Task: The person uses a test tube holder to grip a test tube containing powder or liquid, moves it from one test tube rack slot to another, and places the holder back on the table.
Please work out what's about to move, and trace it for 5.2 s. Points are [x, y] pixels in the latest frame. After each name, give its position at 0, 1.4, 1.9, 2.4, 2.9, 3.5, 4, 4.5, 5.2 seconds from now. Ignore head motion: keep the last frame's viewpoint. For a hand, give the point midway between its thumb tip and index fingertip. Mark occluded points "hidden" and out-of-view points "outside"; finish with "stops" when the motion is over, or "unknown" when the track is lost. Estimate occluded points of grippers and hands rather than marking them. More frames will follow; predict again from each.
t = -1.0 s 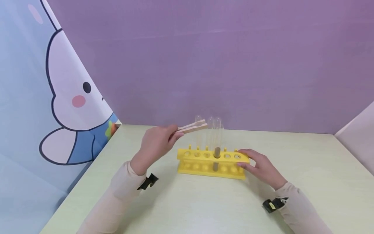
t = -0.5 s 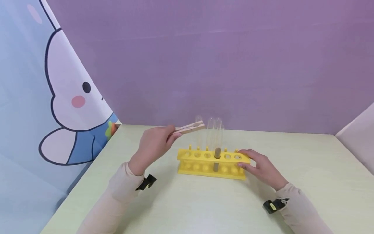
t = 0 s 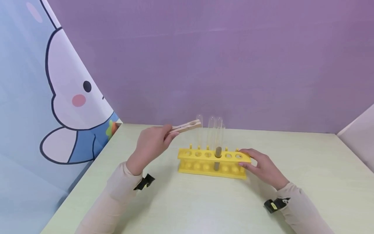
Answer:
wooden test tube holder: [181, 129] [169, 134] [169, 136] [170, 140] [171, 149] [170, 152] [169, 155] [169, 158] [170, 166]
left hand: [171, 137] [164, 141] [163, 143] [165, 146] [167, 153] [166, 157] [165, 159] [165, 162] [168, 167]

